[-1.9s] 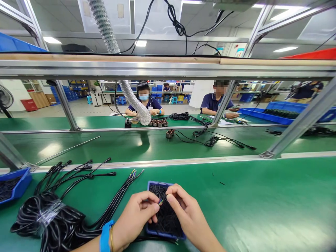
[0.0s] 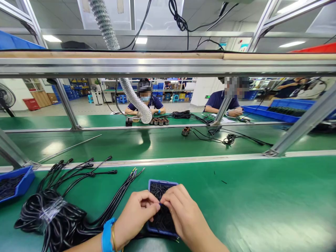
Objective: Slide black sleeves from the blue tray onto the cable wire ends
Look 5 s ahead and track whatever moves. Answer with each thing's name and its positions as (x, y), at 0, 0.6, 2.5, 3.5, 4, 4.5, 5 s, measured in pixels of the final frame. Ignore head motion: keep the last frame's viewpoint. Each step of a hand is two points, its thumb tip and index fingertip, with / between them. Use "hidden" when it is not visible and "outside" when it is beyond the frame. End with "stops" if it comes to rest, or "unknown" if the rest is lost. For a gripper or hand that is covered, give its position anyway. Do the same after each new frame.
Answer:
black cable with stripped wire ends: hidden hidden (122, 191) (153, 194) (151, 191) (150, 195) (154, 196)
left hand: (163, 204)/(160, 208) (164, 205)/(160, 208) (116, 196)/(118, 195) (153, 202)/(159, 197) (156, 193)/(154, 194) (164, 196)/(157, 201) (161, 199)/(156, 201)
right hand: (168, 201)/(162, 206) (165, 195)/(163, 196) (168, 249)/outside (158, 201)/(158, 198) (166, 192)/(165, 197) (171, 193)/(167, 197) (174, 195)/(168, 197)

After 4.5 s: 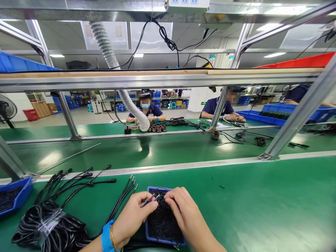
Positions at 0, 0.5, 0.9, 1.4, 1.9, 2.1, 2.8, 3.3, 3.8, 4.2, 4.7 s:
black cable with stripped wire ends: (149, 202) (152, 202) (153, 205) (153, 205) (151, 205) (153, 208) (152, 206) (149, 202) (146, 202) (151, 203) (149, 203)
small black sleeve: hidden (164, 201) (162, 205) (165, 199) (164, 201) (163, 206) (163, 201) (158, 202) (156, 206) hidden hidden
left hand: (161, 202)/(156, 208) (159, 205)/(155, 208) (162, 208)/(157, 210) (162, 205)/(157, 212) (161, 206)/(158, 213) (164, 210)/(161, 215) (163, 208)/(159, 212) (155, 206)/(154, 205) (157, 204)/(150, 203) (157, 205)/(153, 204) (153, 209)/(150, 203)
right hand: (169, 199)/(165, 203) (171, 201)/(166, 202) (168, 203)/(163, 208) (170, 198)/(165, 197) (169, 200)/(165, 201) (168, 202)/(163, 205) (166, 199)/(165, 201) (164, 204)/(158, 204) (160, 208)/(157, 202) (159, 223)/(158, 227) (162, 209)/(158, 209)

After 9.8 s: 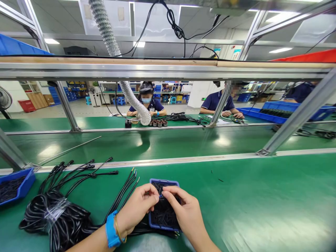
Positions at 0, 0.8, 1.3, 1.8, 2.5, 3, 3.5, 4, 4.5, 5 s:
black cable with stripped wire ends: (158, 196) (151, 199) (152, 201) (144, 207) (146, 193) (150, 192) (151, 196) stops
small black sleeve: (162, 193) (159, 200) (157, 201) hidden hidden hidden hidden hidden hidden hidden
left hand: (159, 198)/(158, 199) (157, 205)/(152, 197) (161, 211)/(153, 201) (151, 227)/(151, 214) (143, 200)/(148, 206) (155, 198)/(150, 196) (157, 204)/(151, 200) stops
right hand: (164, 192)/(162, 191) (164, 196)/(160, 199) (161, 200)/(157, 200) (171, 215)/(163, 216) (163, 200)/(161, 200) (163, 188)/(162, 192) (162, 187)/(161, 195) (157, 192)/(157, 199) (162, 187)/(161, 195) (163, 188)/(161, 196)

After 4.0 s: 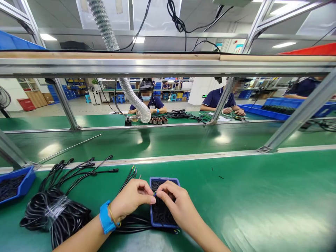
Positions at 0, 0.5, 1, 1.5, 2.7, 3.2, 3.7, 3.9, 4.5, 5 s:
black cable with stripped wire ends: (153, 195) (153, 194) (153, 195) (153, 194) (155, 197) (153, 194) (154, 194) (155, 196) (155, 197) (152, 203)
small black sleeve: hidden hidden hidden hidden hidden hidden (160, 191) (158, 194) (160, 191) (156, 202)
left hand: (158, 203)/(152, 199) (157, 202)/(153, 198) (157, 201)/(153, 197) (158, 201)/(152, 197) (159, 204)/(154, 201) (158, 202)/(156, 193) (157, 201)/(154, 199) (158, 202)/(155, 201) (158, 204)/(155, 202) (152, 214)/(156, 200)
right hand: (158, 190)/(157, 197) (163, 185)/(162, 193) (163, 185)/(162, 194) (162, 186)/(161, 195) (159, 187)/(153, 196) (157, 195)/(150, 179) (164, 191)/(162, 193) (162, 190)/(159, 193) (164, 188)/(161, 193) (161, 205)/(158, 205)

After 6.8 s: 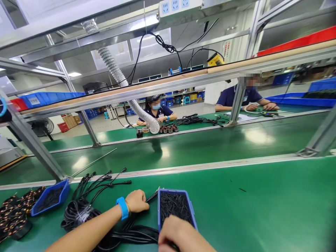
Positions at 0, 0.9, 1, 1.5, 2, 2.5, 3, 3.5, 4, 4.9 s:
black cable with stripped wire ends: (150, 198) (155, 195) (155, 196) (160, 206) (159, 202) (156, 199) (157, 201) stops
left hand: (148, 209)/(143, 204) (162, 196)/(157, 204) (163, 199)/(160, 204) (168, 210)/(165, 211) (164, 207)/(162, 209) (160, 205)/(159, 207) (163, 207)/(160, 210) stops
right hand: (160, 242)/(160, 247) (173, 206)/(173, 208) (174, 204)/(173, 206) (171, 206)/(171, 211) (174, 204)/(173, 206) (180, 201)/(172, 197) (169, 203)/(164, 204) stops

